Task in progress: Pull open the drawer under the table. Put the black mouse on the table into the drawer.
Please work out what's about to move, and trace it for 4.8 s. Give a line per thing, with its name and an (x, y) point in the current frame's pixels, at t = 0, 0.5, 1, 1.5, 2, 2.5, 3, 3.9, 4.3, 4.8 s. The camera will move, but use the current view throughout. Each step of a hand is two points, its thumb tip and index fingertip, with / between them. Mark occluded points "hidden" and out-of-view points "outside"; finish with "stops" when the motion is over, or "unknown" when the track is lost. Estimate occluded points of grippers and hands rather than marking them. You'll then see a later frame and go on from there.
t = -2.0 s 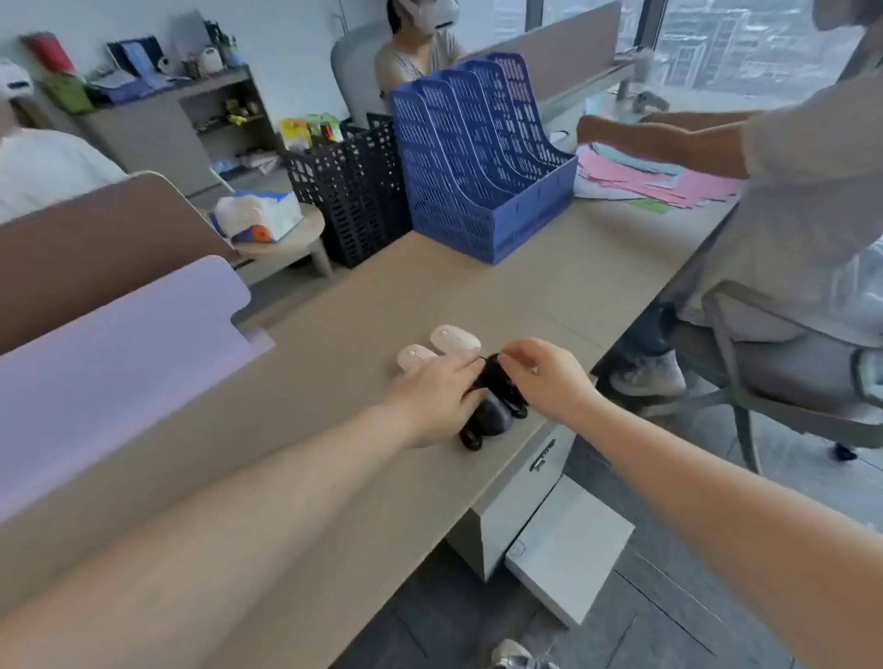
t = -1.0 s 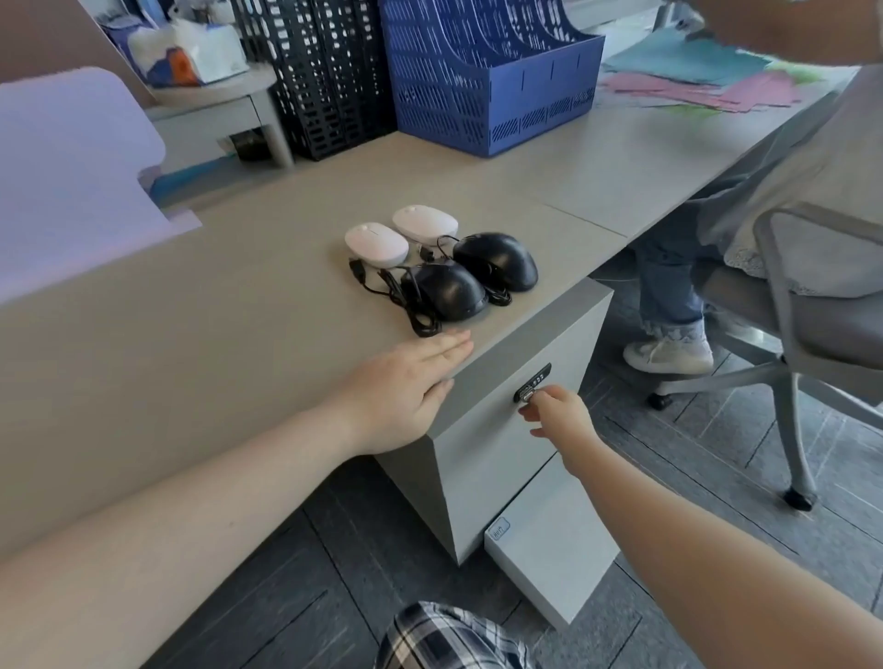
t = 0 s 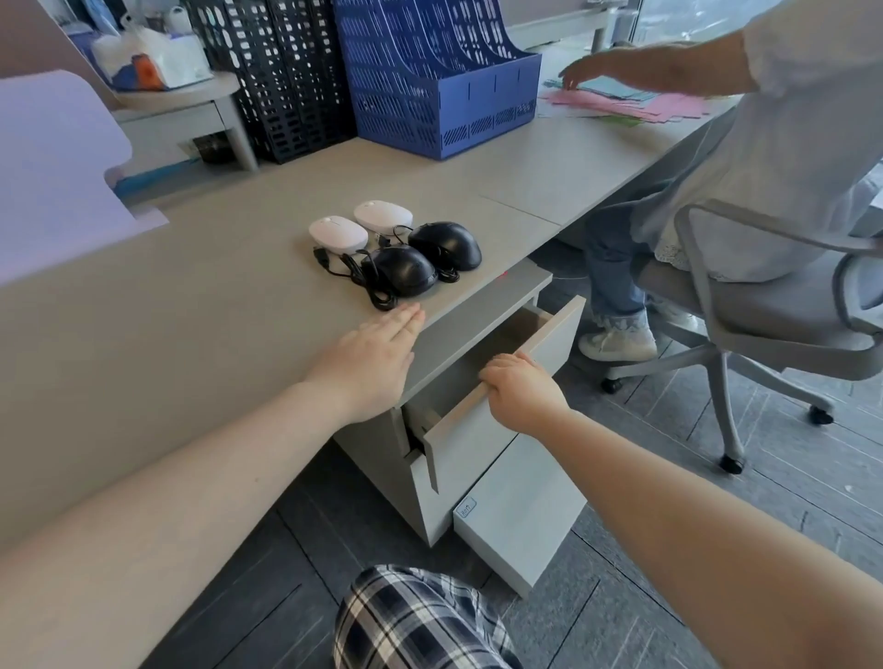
wooden drawer with lock: (494, 389) (522, 414) (545, 441) (555, 458) stops
black wired mouse: (402, 270) (402, 270) (402, 270) (404, 272) (412, 270) (415, 293) (541, 361) (519, 421) (528, 433) (525, 427)
black wired mouse: (446, 247) (446, 247) (446, 247) (446, 247) (435, 244) (466, 246) (584, 317) (545, 395) stops
left hand: (411, 348)/(421, 302) (425, 352)/(418, 299) (426, 352)/(419, 301) (429, 288)/(385, 258) (440, 285)/(408, 245) (440, 313)/(410, 264) (567, 389)/(532, 338) (543, 429)/(513, 414) (526, 437)/(502, 404) (515, 446)/(498, 408)
right hand: (498, 384)/(478, 383) (572, 420)/(591, 441) (620, 446)/(626, 461) (514, 304)/(517, 308) (443, 256)/(432, 220) (468, 266)/(468, 224) (587, 334)/(588, 296) (553, 415)/(544, 380) (551, 412)/(538, 380) (556, 409)/(551, 383)

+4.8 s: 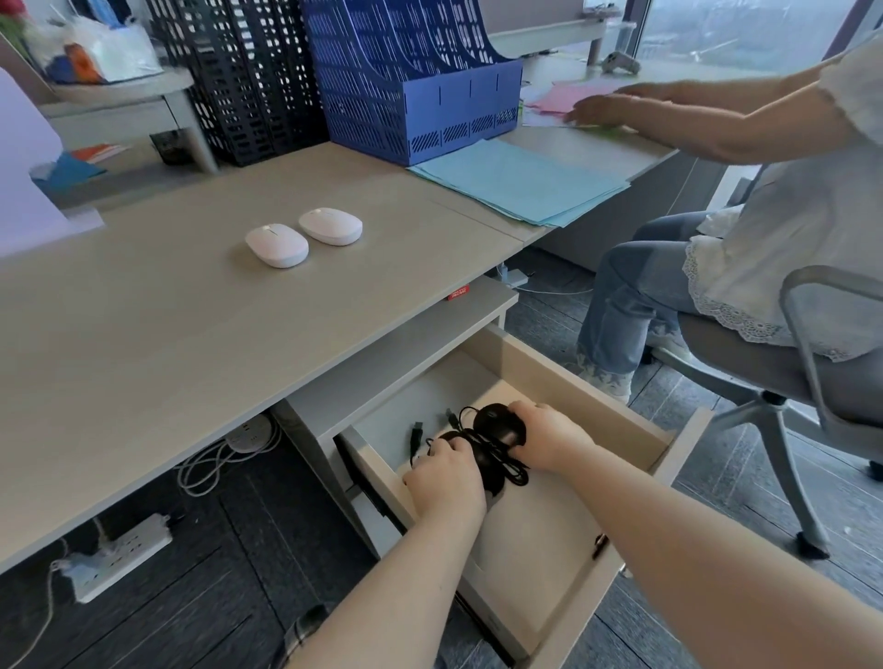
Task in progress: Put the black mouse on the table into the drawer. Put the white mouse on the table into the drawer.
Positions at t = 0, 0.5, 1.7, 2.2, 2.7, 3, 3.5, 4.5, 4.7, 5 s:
black wired mouse: (479, 465) (478, 466) (427, 435) stops
black wired mouse: (499, 426) (492, 425) (472, 406) stops
white wireless mouse: (277, 246) (277, 246) (277, 246) (290, 242) (344, 269) (455, 342) (500, 476) (502, 493) (506, 493) (497, 476)
white wireless mouse: (331, 226) (331, 226) (331, 226) (324, 223) (386, 234) (491, 307) (528, 424) (518, 459) (519, 459) (523, 465)
left hand: (463, 487)/(450, 442) (463, 483)/(459, 442) (334, 243)/(298, 232) (329, 247)/(267, 216) (385, 285)/(308, 229) (492, 360)/(418, 290) (537, 498)/(479, 435) (546, 532)/(486, 443) (545, 532)/(484, 452) (523, 485)/(482, 449)
right hand: (514, 446)/(512, 414) (511, 450)/(517, 430) (393, 256)/(409, 242) (318, 232)/(342, 201) (380, 249)/(404, 214) (478, 319)/(508, 277) (527, 435)/(545, 409) (512, 472)/(538, 453) (513, 467)/(537, 446) (560, 426)/(562, 429)

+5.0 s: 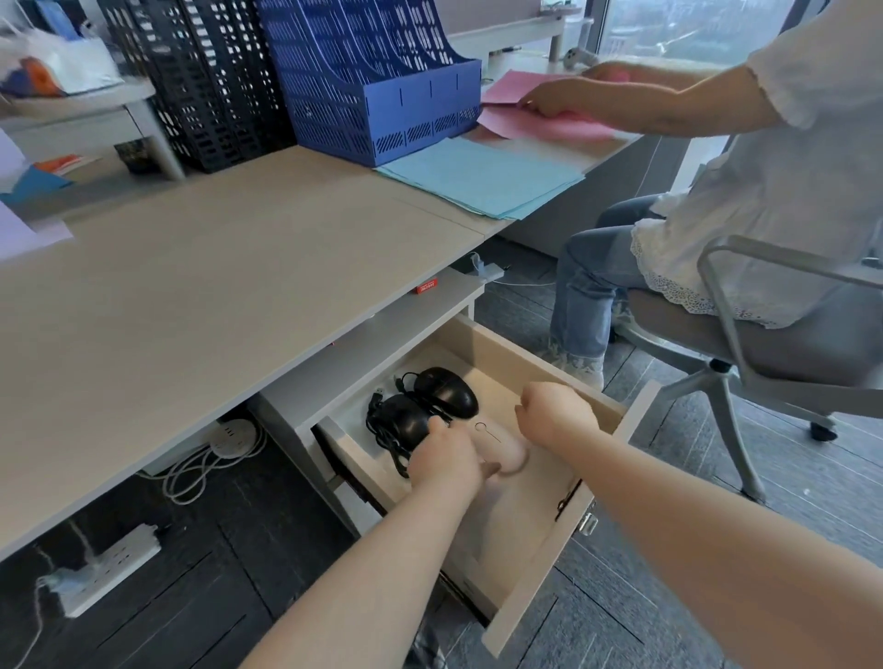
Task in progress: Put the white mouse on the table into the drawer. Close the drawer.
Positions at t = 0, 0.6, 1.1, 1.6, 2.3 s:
wooden drawer with lock: (497, 476) (496, 468) (448, 438) (424, 398) (419, 389)
white wireless mouse: (469, 455) (458, 471) (458, 471) hidden hidden
left hand: (493, 462)/(455, 431) (375, 322)/(345, 277) (358, 283)/(339, 267) (357, 275)/(347, 253) (357, 276)/(346, 253)
right hand: (525, 405)/(528, 408) (586, 423)/(605, 393) (514, 362)/(521, 361) (447, 369)/(438, 362) (439, 357)/(432, 351)

